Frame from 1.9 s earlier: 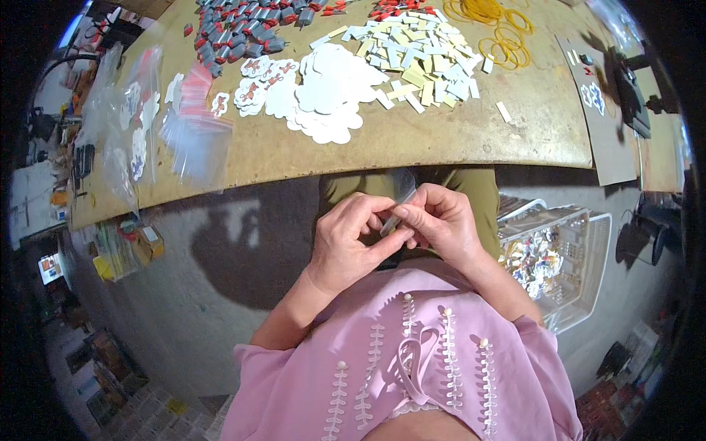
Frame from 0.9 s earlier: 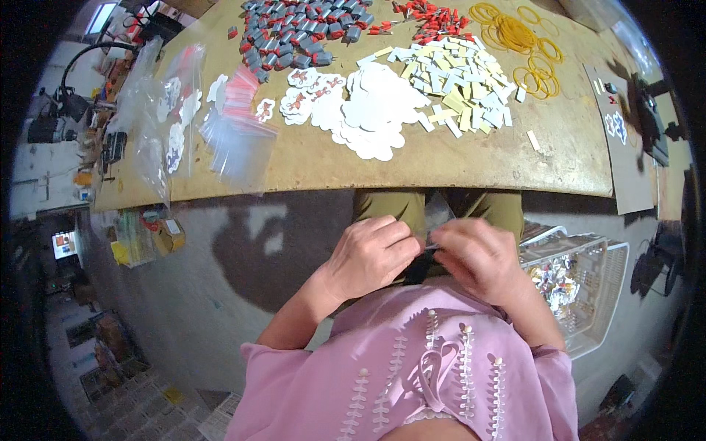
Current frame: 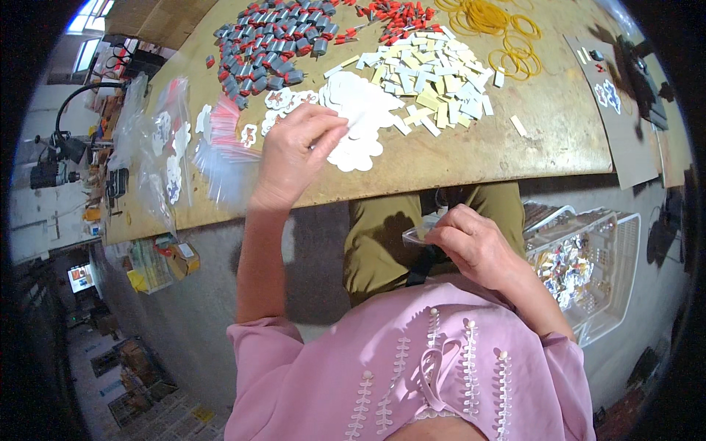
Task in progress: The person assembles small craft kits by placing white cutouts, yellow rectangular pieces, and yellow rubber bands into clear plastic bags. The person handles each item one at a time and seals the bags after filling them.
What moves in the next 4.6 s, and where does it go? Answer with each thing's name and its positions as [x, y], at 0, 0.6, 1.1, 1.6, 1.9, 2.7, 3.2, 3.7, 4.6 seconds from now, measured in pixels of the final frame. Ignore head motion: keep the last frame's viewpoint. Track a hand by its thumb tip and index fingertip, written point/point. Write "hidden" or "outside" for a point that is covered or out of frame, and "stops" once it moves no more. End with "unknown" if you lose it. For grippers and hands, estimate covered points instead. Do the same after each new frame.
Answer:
clear zip bag: [416, 237] [412, 215] [415, 228] [406, 259] [412, 261] [417, 232] [415, 235] [418, 235] [409, 213]
white cutout with blue cartoon: [346, 119] [389, 183] [410, 227] [404, 256] [411, 256] hidden hidden hidden hidden
white cutout with brown cartoon: hidden hidden hidden hidden hidden [279, 128] [282, 127] [284, 128] [294, 129]
left hand: [342, 136]/[339, 121] [371, 199]/[359, 200] [392, 236]/[395, 224] [395, 244]/[402, 232] [399, 249]/[399, 232] [283, 135]/[273, 128] [277, 131]/[273, 123] [284, 135]/[277, 125] [277, 146]/[274, 140]
right hand: [444, 246]/[436, 239] [441, 230]/[429, 223] [435, 243]/[417, 233] [426, 253]/[412, 245] [424, 248]/[411, 238] [441, 245]/[429, 239] [438, 247]/[428, 240] [442, 246]/[430, 240] [433, 242]/[426, 227]

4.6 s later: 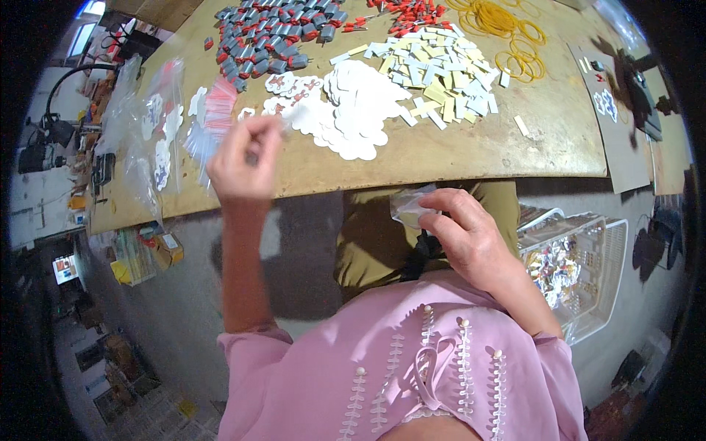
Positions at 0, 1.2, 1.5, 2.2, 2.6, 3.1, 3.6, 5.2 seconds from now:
clear zip bag: [409, 206] [422, 221] [420, 202] [446, 203] [457, 187] [445, 205] [439, 205] [452, 198]
small gray and red motor: [298, 61] [298, 63] [365, 115] [455, 202] hidden hidden hidden hidden
small red-capped metal pins: hidden hidden hidden [360, 21] [338, 35] [403, 173] hidden hidden
left hand: [275, 133]/[272, 126] [292, 71]/[297, 56] [363, 132]/[359, 100] [344, 36]/[352, 27] [331, 39]/[333, 26] [387, 183]/[399, 161] [424, 228]/[440, 222] [396, 132]/[404, 114]
right hand: [433, 237]/[426, 221] [446, 236]/[432, 225] [450, 226]/[437, 210] [468, 223]/[459, 211] [479, 197]/[480, 186] [467, 234]/[467, 220] [448, 246]/[453, 231] [470, 226]/[468, 214]

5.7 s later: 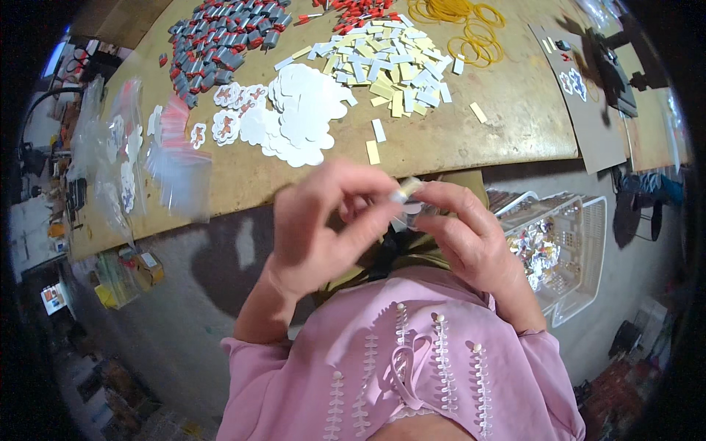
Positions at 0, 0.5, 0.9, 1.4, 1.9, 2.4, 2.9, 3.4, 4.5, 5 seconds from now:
clear zip bag: [409, 214] [403, 216] [406, 227] [403, 235] [416, 230] [454, 222] [454, 211] [452, 208] [452, 202] [433, 203]
small red-capped metal pins: hidden hidden [394, 212] [400, 224] [405, 235] hidden hidden hidden hidden hidden
small yellow rectangular pads: [406, 190] [407, 211] [408, 224] [408, 237] [421, 236] hidden hidden hidden hidden hidden
yellow rubber bands: hidden hidden hidden hidden hidden [473, 55] [472, 51] [476, 56] [462, 10] [465, 188]
left hand: [391, 203]/[384, 186] [388, 223]/[396, 206] [359, 203]/[398, 223] [396, 221]/[402, 198] [386, 207]/[394, 202] [424, 187]/[419, 186] [456, 55]/[468, 47] [463, 62]/[463, 52] [449, 20]/[453, 7] [441, 189]/[442, 174]
right hand: [427, 233]/[424, 220] [418, 237]/[418, 220] [430, 263]/[432, 255] [427, 282]/[431, 280] [437, 271]/[437, 265] [465, 245]/[466, 229] [465, 239]/[465, 222] [464, 234]/[461, 216] [465, 227]/[462, 214] [430, 216]/[427, 200]

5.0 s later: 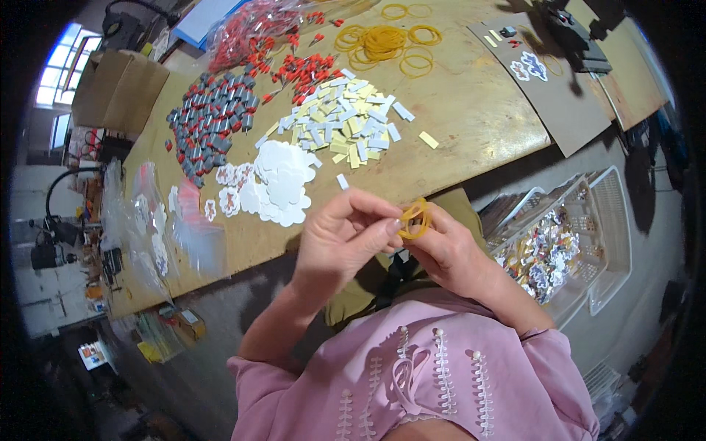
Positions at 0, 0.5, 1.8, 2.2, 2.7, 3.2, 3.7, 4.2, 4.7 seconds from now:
clear zip bag: [404, 234] [379, 249] [377, 256] [390, 259] [500, 220] hidden hidden hidden hidden
clear zip bag: hidden hidden hidden hidden hidden [211, 243] [344, 269] [373, 257] [376, 247]
yellow rubber bands: [414, 218] [385, 250] [375, 260] hidden hidden hidden hidden hidden hidden
left hand: [392, 224]/[392, 211] [371, 275]/[371, 262] [361, 261]/[362, 256] [381, 256]/[374, 257] [263, 248]/[254, 241] [226, 251]/[222, 243] [343, 296]/[354, 284] [384, 278]/[369, 264] [374, 264]/[367, 269]
right hand: [405, 245]/[395, 233] [394, 269]/[383, 259] [393, 245]/[393, 242] [396, 253]/[392, 251] [518, 201]/[516, 199] [499, 221]/[493, 217] [368, 260]/[373, 267] [375, 261]/[385, 269] [375, 259]/[391, 268]

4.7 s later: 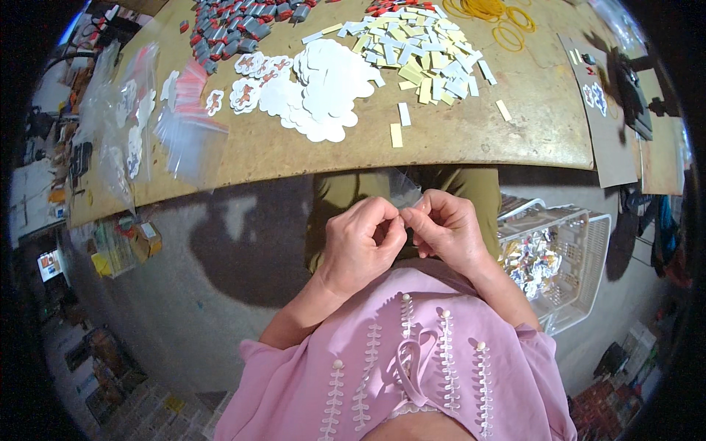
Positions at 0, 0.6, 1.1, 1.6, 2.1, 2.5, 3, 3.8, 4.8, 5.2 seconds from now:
clear zip bag: [405, 198] [394, 208] [383, 230] [385, 225] [389, 224] [385, 224] [384, 224] [378, 213] [384, 245] [378, 229]
white cutout with blue cartoon: hidden hidden hidden hidden [332, 109] [327, 119] [331, 100] [369, 192] [383, 245] hidden
left hand: [396, 217]/[389, 220] [384, 239]/[374, 238] [272, 135]/[272, 115] [341, 125]/[327, 89] [334, 122]/[319, 110] [333, 127]/[319, 108] [320, 119]/[318, 105] [353, 203]/[341, 191] [364, 230]/[367, 219] [222, 107]/[211, 93]
right hand: [400, 211]/[413, 227] [414, 217]/[411, 205] [410, 246]/[392, 232] [411, 241]/[397, 228] [412, 241]/[400, 229] [413, 239]/[398, 228] [409, 239]/[397, 227] [396, 227]/[382, 211] [399, 238]/[379, 227] [407, 239]/[393, 231]

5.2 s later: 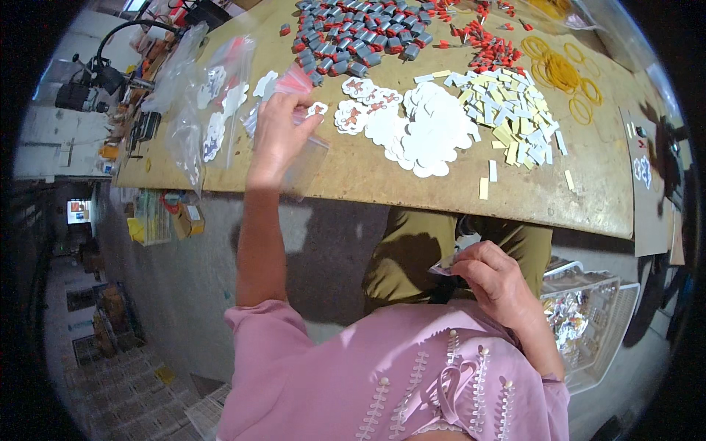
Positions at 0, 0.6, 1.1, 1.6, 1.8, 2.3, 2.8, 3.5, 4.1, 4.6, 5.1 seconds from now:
clear zip bag: [445, 266] [449, 262] [454, 257] [449, 257] [454, 249] [454, 250] [472, 248] [483, 245] [477, 243] [477, 250] [478, 232]
white cutout with brown cartoon: [317, 110] [326, 91] [326, 91] [326, 91] [326, 91] [326, 91] [326, 91] [326, 91] [326, 91] hidden hidden
white cutout with brown cartoon: hidden [346, 134] [442, 249] [442, 248] [455, 254] hidden hidden hidden hidden hidden hidden
small gray and red motor: [356, 69] [356, 69] [356, 69] [356, 69] [356, 69] [356, 69] [356, 69] [356, 69] [356, 69] [360, 71] [428, 115]
yellow rectangular pad: [483, 189] [483, 189] [483, 189] [483, 189] [483, 189] [483, 189] [482, 181] [492, 244] hidden hidden hidden
white rectangular pad: [493, 171] [493, 171] [493, 171] [493, 171] [493, 171] [493, 171] [493, 171] [495, 244] hidden hidden hidden
left hand: [316, 119]/[307, 103] [346, 124]/[346, 117] [436, 240]/[439, 229] [429, 246]/[430, 241] [439, 256]/[445, 251] [452, 213]/[453, 196] [465, 185]/[466, 174] [478, 249]/[484, 240] [458, 267]/[468, 251] [357, 82]/[364, 67] [419, 120]/[420, 100]
right hand: [467, 280]/[458, 270] [472, 277]/[463, 266] [460, 274]/[457, 259] [460, 275]/[456, 261] [459, 276]/[458, 261] [465, 276]/[465, 262] [480, 273]/[480, 261] [482, 266]/[489, 255] [478, 272]/[481, 255] [492, 271]/[490, 257] [497, 257]/[492, 242]

